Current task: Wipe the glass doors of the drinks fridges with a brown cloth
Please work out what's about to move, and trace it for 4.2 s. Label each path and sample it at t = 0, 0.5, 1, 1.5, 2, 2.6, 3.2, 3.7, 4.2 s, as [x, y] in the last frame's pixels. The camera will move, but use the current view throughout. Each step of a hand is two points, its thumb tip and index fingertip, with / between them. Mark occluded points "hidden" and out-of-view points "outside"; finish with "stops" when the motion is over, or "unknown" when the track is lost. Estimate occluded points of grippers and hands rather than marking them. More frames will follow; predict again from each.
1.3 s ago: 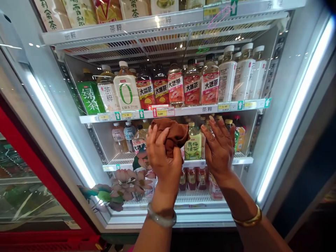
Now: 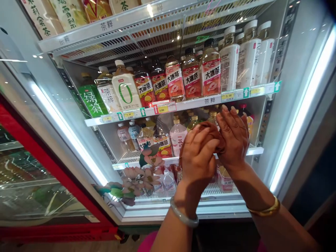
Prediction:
brown cloth: [210, 134] [207, 133] [217, 131] [207, 128] [209, 128] [226, 133] [234, 138] [224, 133] [221, 132]
left hand: [206, 150]/[217, 142] [203, 148]/[214, 140] [210, 145]/[222, 137] [204, 141]/[213, 130] [206, 142]/[217, 131] [223, 149]/[237, 144] [231, 154]/[245, 148] [227, 148]/[236, 136] [217, 143]/[224, 132]
right hand: [217, 132]/[219, 116] [217, 131]/[218, 115] [224, 129]/[220, 116] [237, 125]/[251, 103] [241, 127]/[246, 106] [243, 127]/[249, 108] stops

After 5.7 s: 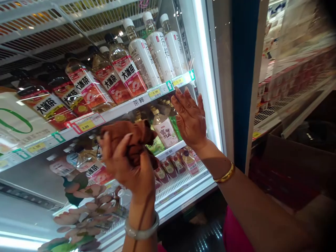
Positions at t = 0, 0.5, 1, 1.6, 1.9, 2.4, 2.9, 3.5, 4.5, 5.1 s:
brown cloth: [131, 139] [142, 137] [163, 112] [181, 149] [155, 124] [161, 144] [174, 153] [142, 149] [149, 153] [149, 153]
left hand: [140, 147]/[128, 133] [151, 148]/[148, 137] [164, 126]/[169, 114] [182, 158]/[186, 152] [155, 137]/[155, 122] [160, 157]/[162, 148] [169, 163]/[174, 158] [143, 163]/[145, 153] [151, 166]/[155, 161] [150, 166]/[155, 161]
right hand: [179, 115]/[175, 93] [179, 116]/[173, 95] [180, 116]/[171, 96] [182, 117]/[172, 98] [181, 117]/[173, 98] [181, 118]/[172, 98] [180, 118]/[172, 101] [159, 144]/[146, 132] [158, 149]/[146, 132] [159, 148]/[147, 133]

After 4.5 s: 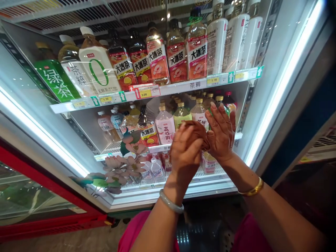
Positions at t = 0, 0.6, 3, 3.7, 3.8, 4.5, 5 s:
brown cloth: [197, 133] [197, 133] [180, 126] [163, 121] [196, 107] [199, 110] [209, 105]
left hand: [194, 145]/[202, 141] [194, 145]/[203, 141] [163, 145]/[162, 113] [150, 146]/[136, 125] [152, 143]/[138, 125] [154, 140]/[141, 127] [162, 144]/[155, 130]
right hand: [210, 132]/[207, 112] [208, 131]/[207, 112] [171, 149]/[166, 139] [166, 140]/[153, 132] [196, 119]/[197, 98] [194, 122]/[195, 107] [205, 117]/[205, 103]

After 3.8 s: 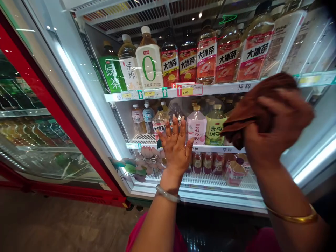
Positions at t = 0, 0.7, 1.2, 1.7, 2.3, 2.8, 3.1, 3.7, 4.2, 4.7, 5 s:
brown cloth: [255, 109] [258, 112] [271, 108] [287, 106] [290, 111] [278, 117] [230, 132] [223, 134] [243, 128] [256, 126] [326, 118]
left hand: [192, 140]/[182, 120] [190, 138]/[184, 122] [197, 143]/[197, 127] [199, 142]/[202, 126] [203, 142]/[205, 125] [203, 143]/[205, 125] [204, 142]/[207, 125] [204, 142]/[207, 125] [218, 149]/[225, 131] [218, 145]/[220, 127] [219, 146]/[223, 127]
right hand: [248, 122]/[261, 99] [245, 125]/[254, 108] [260, 121]/[268, 105] [278, 119]/[287, 101] [281, 124]/[294, 105] [267, 130]/[276, 116] [223, 148]/[222, 140] [220, 151]/[216, 145] [234, 145]/[234, 138] [241, 145]/[244, 135] [307, 129]/[333, 112]

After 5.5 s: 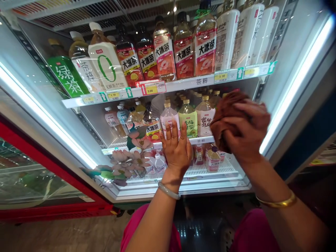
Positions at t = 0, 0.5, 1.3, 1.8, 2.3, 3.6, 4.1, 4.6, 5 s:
brown cloth: [229, 115] [222, 118] [240, 114] [254, 115] [261, 128] [257, 127] [222, 124] [193, 130] [185, 140]
left hand: [185, 140]/[183, 123] [186, 140]/[183, 123] [196, 141]/[194, 125] [205, 142]/[206, 123] [208, 141]/[207, 123] [199, 147]/[199, 132] [170, 146]/[164, 131] [159, 153]/[153, 139] [163, 155]/[157, 141]
right hand: [221, 126]/[223, 121] [214, 130]/[219, 119] [230, 123]/[241, 109] [252, 121]/[261, 109] [260, 129]/[268, 119] [251, 133]/[266, 120] [218, 131]/[222, 119] [188, 140]/[194, 127] [184, 149]/[181, 145]

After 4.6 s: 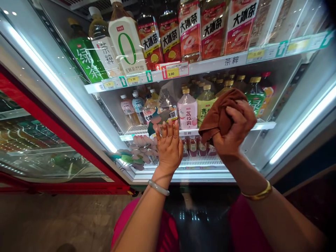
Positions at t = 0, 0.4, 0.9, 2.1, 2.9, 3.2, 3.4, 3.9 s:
brown cloth: [220, 114] [210, 126] [221, 127] [277, 116] [239, 129] [292, 118] [262, 121] [280, 118]
left hand: [178, 139]/[176, 123] [181, 142]/[179, 126] [192, 143]/[192, 128] [218, 142]/[221, 126] [224, 139]/[227, 123] [230, 140]/[237, 121] [237, 137]/[243, 119] [242, 135]/[251, 116]
right hand: [213, 126]/[225, 110] [207, 135]/[205, 130] [218, 136]/[217, 133] [264, 124]/[302, 102] [236, 139]/[236, 130] [286, 122]/[304, 109] [254, 132]/[264, 118] [272, 127]/[292, 109]

